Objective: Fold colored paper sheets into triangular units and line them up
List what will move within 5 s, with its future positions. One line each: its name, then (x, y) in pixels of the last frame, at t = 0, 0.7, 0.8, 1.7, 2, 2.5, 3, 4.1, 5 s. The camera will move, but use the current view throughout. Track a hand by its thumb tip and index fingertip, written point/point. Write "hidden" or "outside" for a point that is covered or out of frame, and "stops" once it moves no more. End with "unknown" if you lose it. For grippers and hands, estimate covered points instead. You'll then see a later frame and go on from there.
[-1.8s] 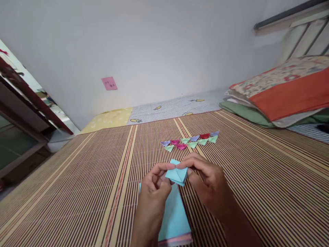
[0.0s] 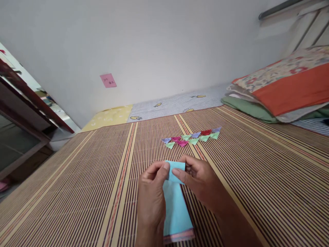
small folded light blue paper: (175, 171) (170, 171) (165, 169) (168, 164) (167, 165) (178, 168) (172, 169) (170, 175) (172, 178)
left hand: (168, 162)/(169, 166) (162, 160)/(162, 169) (159, 159)/(159, 169) (162, 160)/(159, 165) (160, 160)/(158, 166) (171, 162)/(169, 162) (168, 166)/(170, 164) (167, 168)/(167, 169) (171, 170)/(168, 175)
right hand: (173, 169)/(179, 177) (169, 174)/(174, 185) (170, 174)/(174, 184) (174, 167)/(177, 175) (172, 170)/(179, 178) (170, 168)/(178, 176) (176, 162)/(176, 171) (173, 166)/(175, 174) (171, 169)/(168, 166)

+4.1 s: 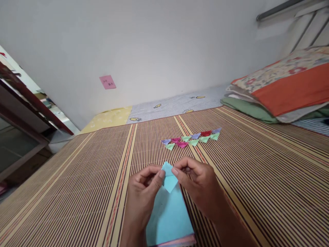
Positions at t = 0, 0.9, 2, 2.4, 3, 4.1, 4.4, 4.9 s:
small folded light blue paper: (169, 178) (172, 181) (176, 181) (175, 185) (171, 179) (169, 164) (170, 160) (180, 161)
left hand: (166, 171)/(166, 172) (171, 173)/(168, 178) (168, 171)/(164, 170) (175, 178)/(170, 185) (170, 171)/(163, 178) (163, 166)/(162, 175) (164, 165)/(168, 176) (171, 164)/(176, 181)
right hand: (173, 168)/(175, 177) (171, 172)/(168, 168) (176, 164)/(178, 173) (175, 169)/(169, 176) (173, 167)/(183, 183) (170, 172)/(173, 185) (175, 164)/(178, 172) (179, 162)/(180, 170)

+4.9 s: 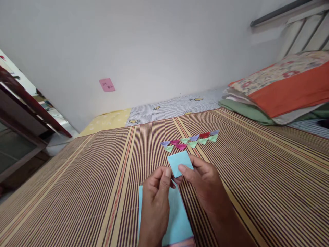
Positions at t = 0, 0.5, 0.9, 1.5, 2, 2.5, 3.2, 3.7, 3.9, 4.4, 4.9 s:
small folded light blue paper: (179, 163) (172, 172) (168, 169) (168, 167) (168, 166) (168, 166) (170, 168) (172, 169) (171, 169) (175, 172) (172, 175)
left hand: (171, 166)/(175, 184) (170, 171)/(170, 181) (167, 169)/(167, 175) (167, 171)/(166, 170) (164, 170)/(166, 175) (166, 169)/(164, 164) (169, 171)/(166, 171) (169, 171)/(169, 172) (169, 171)/(170, 172) (171, 170)/(171, 172) (172, 172)/(169, 179)
right hand: (178, 165)/(179, 172) (175, 175)/(186, 188) (172, 171)/(171, 179) (174, 171)/(173, 171) (175, 169)/(173, 174) (173, 169)/(174, 174) (175, 169)/(175, 177) (176, 166)/(178, 177) (176, 167)/(177, 178) (176, 165)/(175, 171) (174, 168)/(174, 172)

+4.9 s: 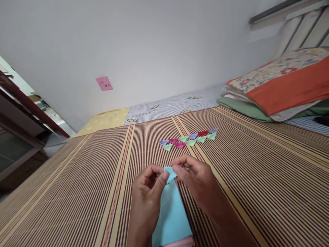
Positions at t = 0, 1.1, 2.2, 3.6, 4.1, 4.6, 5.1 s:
small folded light blue paper: (170, 174) (175, 178) (175, 176) (174, 172) (161, 166) (171, 172) (173, 172)
left hand: (170, 171)/(168, 178) (175, 172)/(174, 182) (171, 172)/(169, 184) (171, 173)/(169, 184) (155, 166)/(156, 175) (162, 167)/(166, 180) (165, 166)/(169, 178)
right hand: (173, 167)/(173, 171) (176, 166)/(177, 176) (171, 176)/(181, 188) (177, 165)/(180, 181) (168, 177)/(172, 187) (174, 168)/(177, 178) (176, 172)/(169, 171)

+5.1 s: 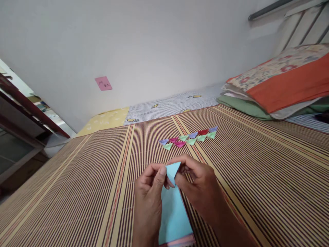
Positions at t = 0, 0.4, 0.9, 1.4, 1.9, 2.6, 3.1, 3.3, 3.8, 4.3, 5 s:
small folded light blue paper: (172, 172) (171, 173) (163, 172) (168, 171) (176, 174) (173, 174) (174, 181) (166, 174) (165, 172) (165, 172) (170, 170)
left hand: (165, 166)/(169, 178) (167, 166)/(177, 175) (165, 166)/(166, 164) (180, 173)/(173, 160) (182, 174)/(183, 183) (176, 170)/(174, 184) (177, 171)/(174, 181) (166, 167)/(163, 174) (165, 166)/(162, 171) (163, 164)/(162, 172) (171, 168)/(168, 172)
right hand: (175, 171)/(168, 170) (178, 169)/(165, 168) (173, 170)/(163, 167) (174, 168)/(175, 172) (175, 162)/(179, 171) (172, 165)/(174, 176) (173, 167)/(183, 181) (167, 177)/(174, 183) (169, 178)/(175, 185) (169, 173)/(175, 187) (173, 170)/(181, 180)

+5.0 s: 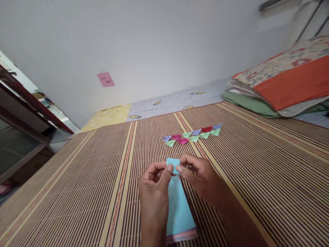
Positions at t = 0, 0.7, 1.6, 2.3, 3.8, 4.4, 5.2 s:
small folded light blue paper: (173, 166) (176, 169) (179, 163) (172, 167) (171, 168) (174, 177) (172, 162)
left hand: (174, 164)/(171, 168) (171, 162)/(177, 175) (170, 162)/(172, 162) (174, 171)/(170, 165) (173, 165)/(168, 163) (177, 172)/(171, 178) (172, 163)/(171, 166)
right hand: (177, 166)/(184, 176) (178, 164)/(187, 176) (180, 157)/(185, 170) (177, 171)/(175, 167) (175, 164)/(174, 165) (176, 171)/(182, 181) (175, 164)/(179, 172)

